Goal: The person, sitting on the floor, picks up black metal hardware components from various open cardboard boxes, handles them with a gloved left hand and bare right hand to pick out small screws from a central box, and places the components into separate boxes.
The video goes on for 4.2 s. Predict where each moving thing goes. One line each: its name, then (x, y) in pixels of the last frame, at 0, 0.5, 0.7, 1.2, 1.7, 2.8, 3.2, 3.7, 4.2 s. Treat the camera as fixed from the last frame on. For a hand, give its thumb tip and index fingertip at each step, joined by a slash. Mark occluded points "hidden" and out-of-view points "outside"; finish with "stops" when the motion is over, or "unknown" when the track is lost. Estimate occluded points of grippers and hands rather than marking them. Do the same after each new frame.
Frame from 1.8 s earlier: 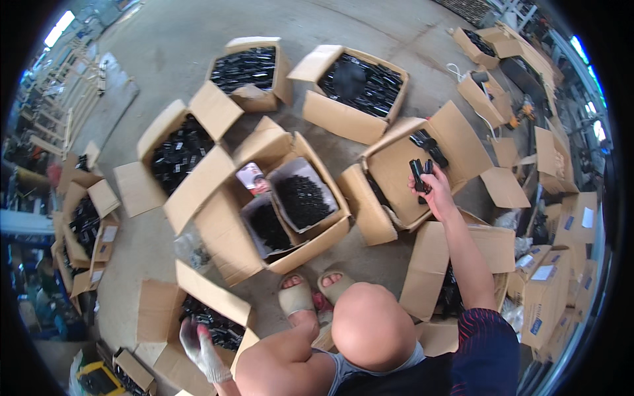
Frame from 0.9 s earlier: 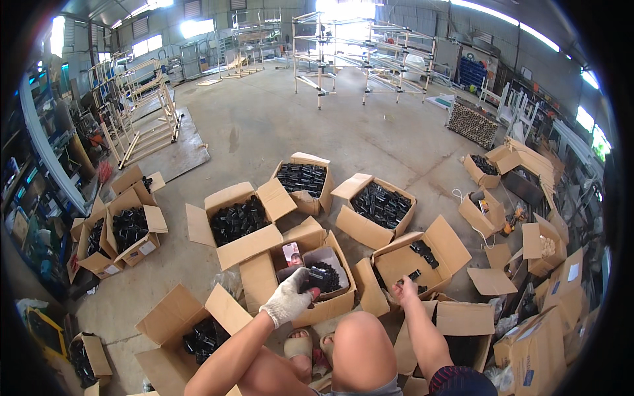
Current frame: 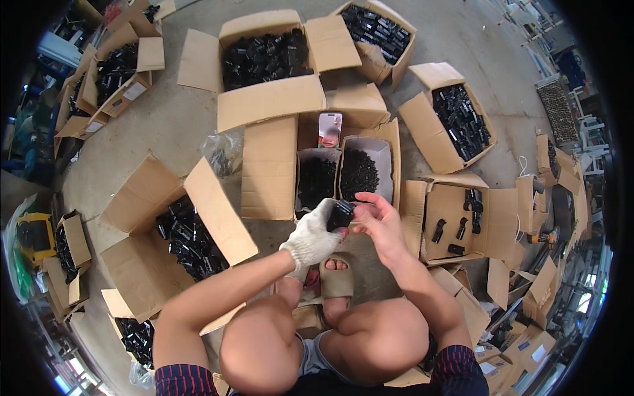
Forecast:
black metal pipe clamp: (341, 213) (325, 216) (326, 210) (327, 213) (331, 210) (305, 212) (301, 212) (303, 206) (310, 203)
left hand: (342, 232)/(337, 210) (318, 226)/(313, 204) (327, 229)/(323, 202) (331, 230)/(325, 202) (331, 228)/(324, 195) (307, 216)/(296, 197) (303, 216)/(291, 196) (305, 210)/(291, 192) (318, 218)/(299, 190)
right hand: (356, 207)/(355, 199) (339, 201)/(340, 195) (336, 203)/(337, 192) (335, 211)/(335, 199) (340, 209)/(337, 194) (327, 171)/(325, 168) (315, 181)/(311, 178) (321, 209)/(311, 203) (324, 204)/(328, 200)

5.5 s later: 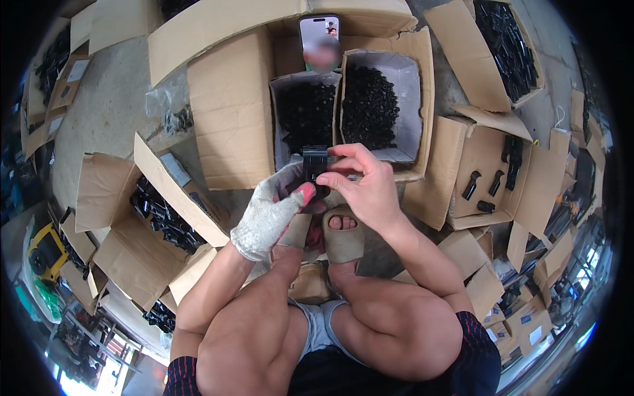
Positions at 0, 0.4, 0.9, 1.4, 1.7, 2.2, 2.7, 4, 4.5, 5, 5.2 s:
black metal pipe clamp: (315, 168) (310, 160) (306, 162) (303, 156) (301, 155) (302, 152) (302, 154) (291, 159) (297, 158) (243, 163) (174, 190)
small metal hex key: hidden hidden hidden (345, 174) (336, 172) (339, 169) (338, 171) (328, 174) hidden hidden hidden
left hand: (316, 184)/(317, 167) (308, 181)/(306, 166) (311, 185)/(302, 168) (319, 182)/(301, 161) (316, 181)/(297, 158) (317, 180)/(298, 158) (316, 180)/(297, 157) (307, 183)/(292, 161) (309, 184)/(296, 165) (251, 183)/(243, 167) (172, 202)/(172, 186)
right hand: (324, 176)/(333, 154) (379, 117)/(376, 111) (358, 142)/(355, 132) (324, 170)/(325, 158) (322, 170)/(321, 159) (322, 167)/(323, 156) (320, 170)/(321, 159) (317, 168)/(329, 170) (312, 176)/(331, 175) (468, 155)/(462, 154) (495, 176)/(509, 185)

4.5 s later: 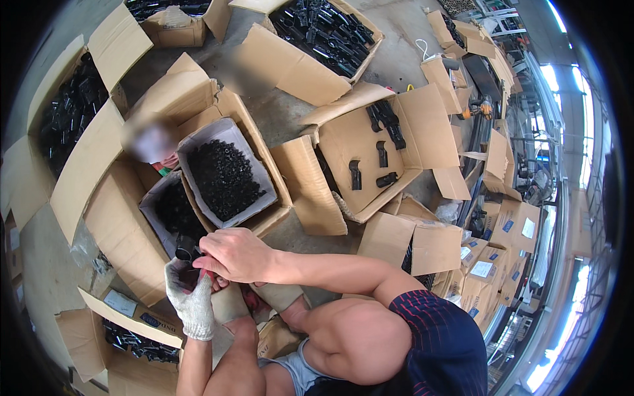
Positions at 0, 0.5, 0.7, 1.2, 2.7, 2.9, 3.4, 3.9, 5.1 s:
black metal pipe clamp: (186, 253) (155, 276) (126, 317) hidden hidden hidden hidden hidden hidden
black metal clamp half: (355, 174) (355, 174) (355, 174) hidden (289, 311) (296, 300) (234, 296) (220, 287) (201, 296)
black metal clamp half: (381, 153) (381, 153) (381, 153) hidden (251, 248) (256, 248) (262, 261) (275, 247) (240, 272)
left hand: (206, 268)/(190, 259) (169, 288)/(158, 279) (129, 327)/(123, 315) (152, 346)/(142, 336) (282, 314)/(270, 269) (269, 301)/(255, 260) (238, 301)/(213, 265) (242, 299)/(213, 265) (212, 304)/(187, 279)
right hand: (199, 263)/(214, 254) (324, 159)/(323, 160) (379, 149)/(401, 145) (350, 169)/(358, 157) (282, 302)/(269, 284) (279, 288)/(270, 269) (231, 272)/(226, 246) (227, 291)/(215, 262) (186, 222)/(180, 219)

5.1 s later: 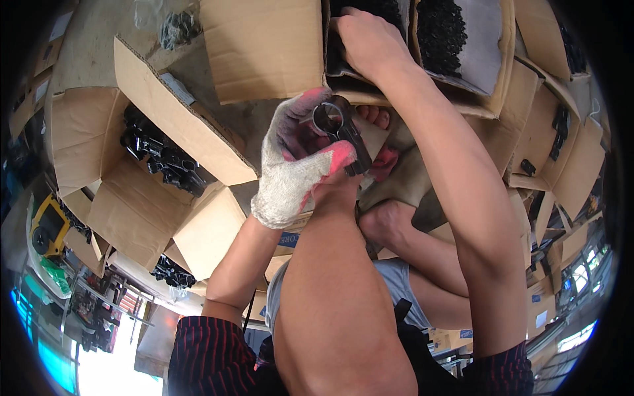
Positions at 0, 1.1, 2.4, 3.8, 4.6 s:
black metal clamp half: (347, 129) (373, 125) (414, 97) (382, 71) (382, 68)
black metal clamp half: (337, 131) (363, 125) (403, 94) (374, 72) (373, 69)
left hand: (345, 150)/(319, 93) (375, 163)/(351, 88) (395, 129)/(373, 70) (389, 97)/(376, 87) (389, 106)/(373, 86)
right hand: (351, 31)/(341, 24) (388, 137)/(391, 121) (412, 111)/(398, 94) (437, 44)/(442, 43) (420, 80)/(415, 72)

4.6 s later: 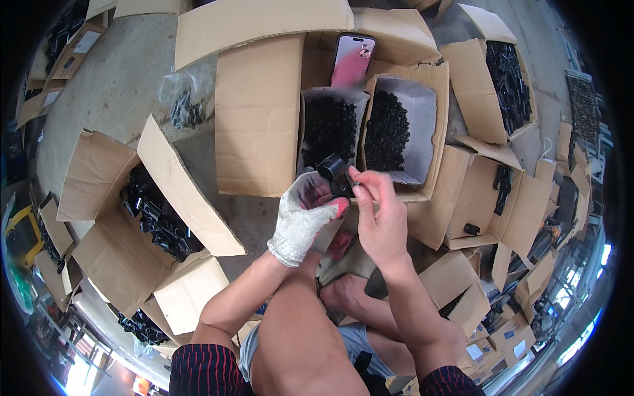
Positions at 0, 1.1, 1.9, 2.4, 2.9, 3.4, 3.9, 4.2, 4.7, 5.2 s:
right hand: (361, 185)/(358, 178) (351, 192)/(352, 183) (342, 186)/(354, 187) (344, 190)/(358, 191) (344, 191)/(356, 188) (351, 195)/(350, 185) (350, 193)/(352, 184) (347, 190)/(352, 186) (342, 186)/(352, 189) (347, 190)/(361, 184)

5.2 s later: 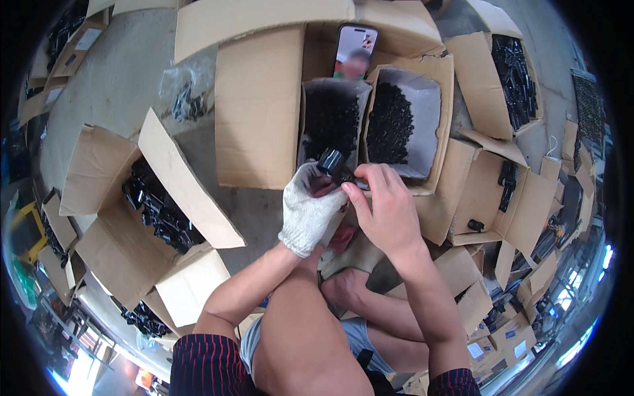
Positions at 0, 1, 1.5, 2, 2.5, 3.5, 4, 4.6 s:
black metal clamp half: (335, 165) (355, 162) (324, 199) (164, 356) (173, 383) hidden hidden hidden
black metal clamp half: (330, 165) (351, 164) (319, 202) (162, 356) (164, 383) hidden hidden hidden
small metal hex key: (361, 182) (358, 193) (357, 199) hidden hidden (476, 270) (479, 273) hidden
left hand: (344, 190)/(329, 179) (360, 183)/(339, 162) (332, 225)/(313, 197) (173, 374)/(166, 340) (162, 395)/(183, 369) (194, 283)/(217, 284) (203, 270)/(216, 260) (190, 260)/(196, 231)
right hand: (347, 183)/(361, 178) (362, 174)/(372, 176) (377, 197)/(379, 225) (478, 274)/(474, 273) (466, 286)/(463, 278) (460, 287)/(459, 275) (464, 289)/(463, 276) (446, 286)/(445, 276)

